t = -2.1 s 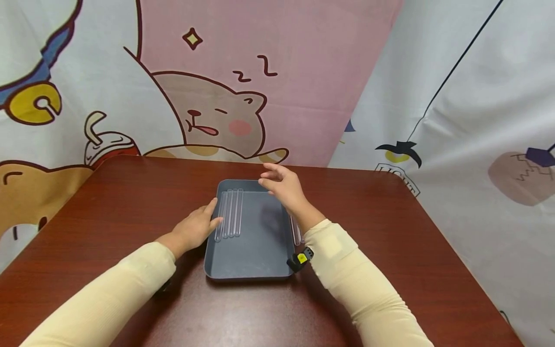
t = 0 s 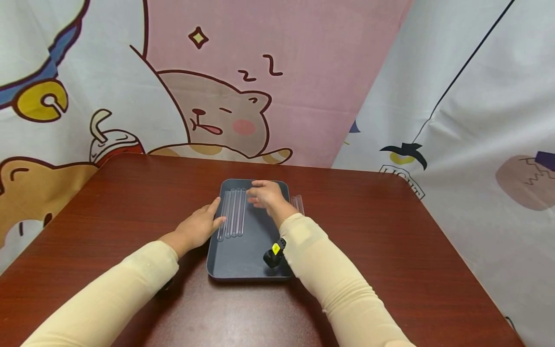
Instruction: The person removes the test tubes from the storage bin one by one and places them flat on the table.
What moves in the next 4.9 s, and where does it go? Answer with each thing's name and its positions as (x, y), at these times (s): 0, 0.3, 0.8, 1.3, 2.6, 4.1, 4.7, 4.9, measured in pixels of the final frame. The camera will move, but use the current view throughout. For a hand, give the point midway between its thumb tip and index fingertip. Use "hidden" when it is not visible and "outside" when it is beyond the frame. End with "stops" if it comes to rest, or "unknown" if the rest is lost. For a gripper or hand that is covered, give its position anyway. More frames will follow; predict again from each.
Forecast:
clear test tube: (242, 213) (242, 213) (242, 213) (242, 213) (242, 212) (250, 207) (257, 200) (259, 199)
right hand: (254, 188) (254, 193) (253, 198) (251, 198) (248, 201) (255, 193) (262, 188) (265, 187)

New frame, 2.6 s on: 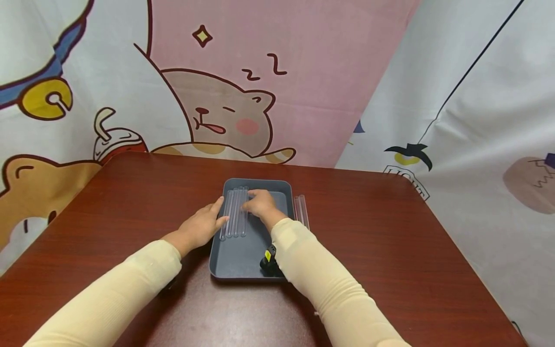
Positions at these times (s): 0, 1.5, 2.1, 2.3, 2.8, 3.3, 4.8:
clear test tube: (245, 212) (253, 207) (259, 200) (262, 199) (271, 197) (283, 196) (313, 205)
right hand: (251, 201) (258, 193) (265, 188) (268, 187) (277, 186) (290, 185) (320, 194)

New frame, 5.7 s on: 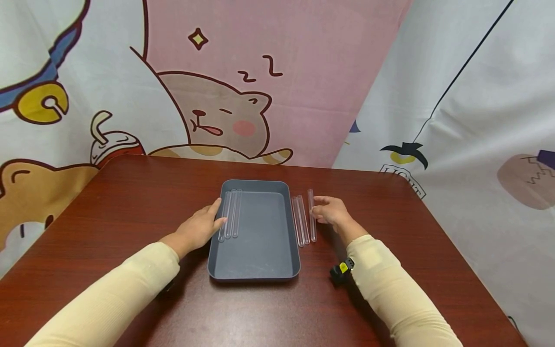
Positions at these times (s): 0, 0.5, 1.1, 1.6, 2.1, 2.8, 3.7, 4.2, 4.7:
right hand: (319, 203) (317, 207) (316, 209) (317, 210) (316, 210) (306, 186) (263, 181) (251, 187) (249, 192)

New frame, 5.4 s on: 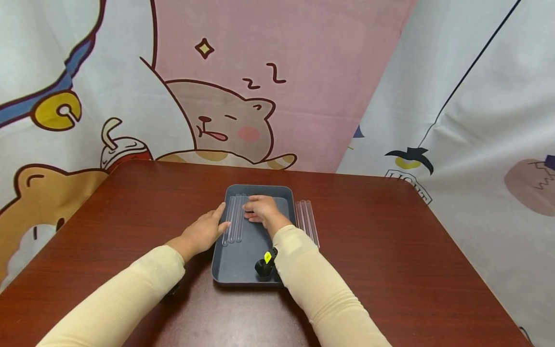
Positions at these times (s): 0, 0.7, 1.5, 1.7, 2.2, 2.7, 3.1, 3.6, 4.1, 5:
clear test tube: (240, 218) (240, 218) (241, 217) (241, 217) (242, 216) (243, 212) (246, 205) (253, 198) (266, 195) (291, 197)
right hand: (251, 202) (249, 204) (246, 205) (246, 206) (247, 204) (249, 199) (252, 192) (259, 186) (272, 182) (297, 185)

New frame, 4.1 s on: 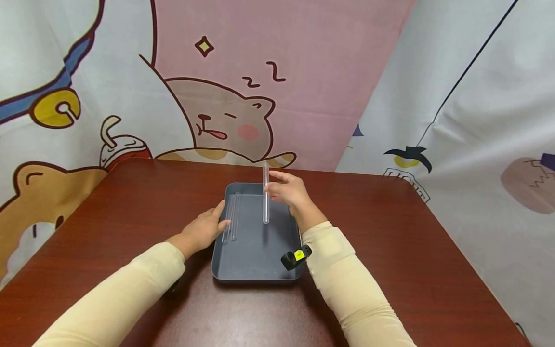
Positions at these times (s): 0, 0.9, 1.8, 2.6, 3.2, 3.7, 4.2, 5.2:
clear test tube: (266, 193) (291, 195) (312, 203) (320, 212) (319, 216) (318, 219) stops
right hand: (272, 180) (297, 183) (318, 191) (327, 199) (326, 205) (324, 208) (322, 211) (323, 214)

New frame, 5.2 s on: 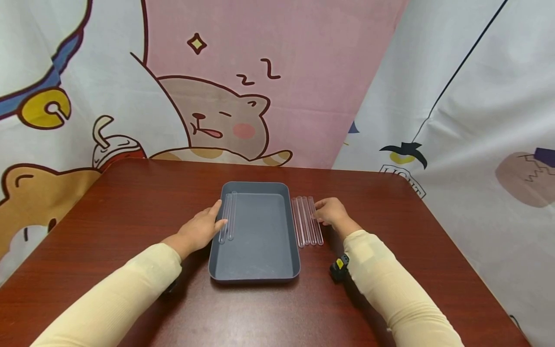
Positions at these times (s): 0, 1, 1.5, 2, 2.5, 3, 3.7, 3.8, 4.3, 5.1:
right hand: (319, 212) (321, 210) (321, 192) (310, 178) (290, 170) (266, 171) (251, 181) (250, 183) (248, 190) (242, 200)

